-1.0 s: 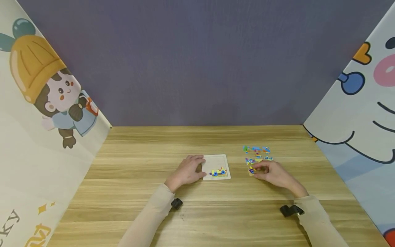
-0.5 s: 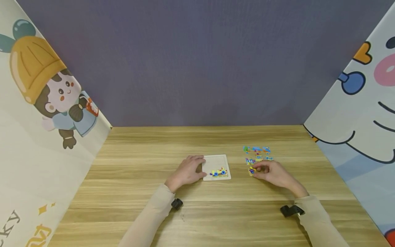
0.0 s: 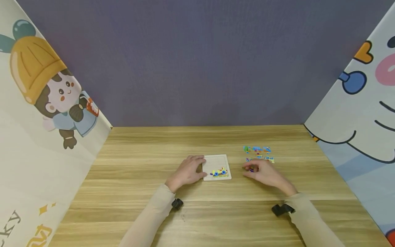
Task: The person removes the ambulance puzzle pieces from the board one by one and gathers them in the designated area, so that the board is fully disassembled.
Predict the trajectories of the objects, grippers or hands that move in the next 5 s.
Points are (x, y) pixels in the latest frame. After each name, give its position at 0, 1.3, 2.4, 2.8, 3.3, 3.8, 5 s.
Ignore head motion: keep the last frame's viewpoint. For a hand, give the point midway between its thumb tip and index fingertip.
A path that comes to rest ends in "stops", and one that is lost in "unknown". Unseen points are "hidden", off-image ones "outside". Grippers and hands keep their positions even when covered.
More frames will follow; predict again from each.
yellow puzzle piece with blue wheel and side tabs: (216, 174) (216, 174) (214, 173) (215, 173) (215, 173) (216, 172) (235, 170)
right hand: (245, 172) (218, 176) (217, 176) (218, 176) (219, 177) (220, 176) (240, 173)

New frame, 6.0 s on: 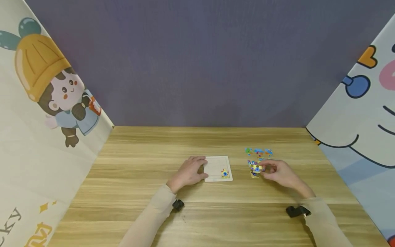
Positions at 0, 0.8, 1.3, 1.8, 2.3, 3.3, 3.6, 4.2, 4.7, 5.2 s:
yellow puzzle piece with blue wheel and side tabs: (257, 169) (265, 172) stops
right hand: (262, 171) (270, 174) (269, 174) (263, 173) (252, 176) (236, 175) (230, 174) (227, 175) stops

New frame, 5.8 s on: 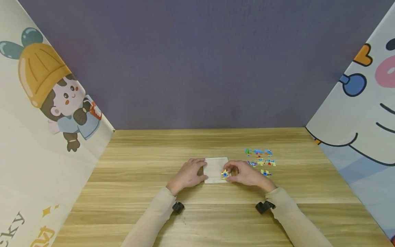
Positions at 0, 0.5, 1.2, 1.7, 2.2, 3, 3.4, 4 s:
yellow corner puzzle piece with blue wheel and red marks: (226, 174) (226, 174) (227, 174) (231, 173) (237, 173) (251, 172) (261, 171) (278, 170)
right hand: (226, 178) (227, 177) (228, 177) (234, 176) (240, 176) (254, 175) (264, 172) (281, 171)

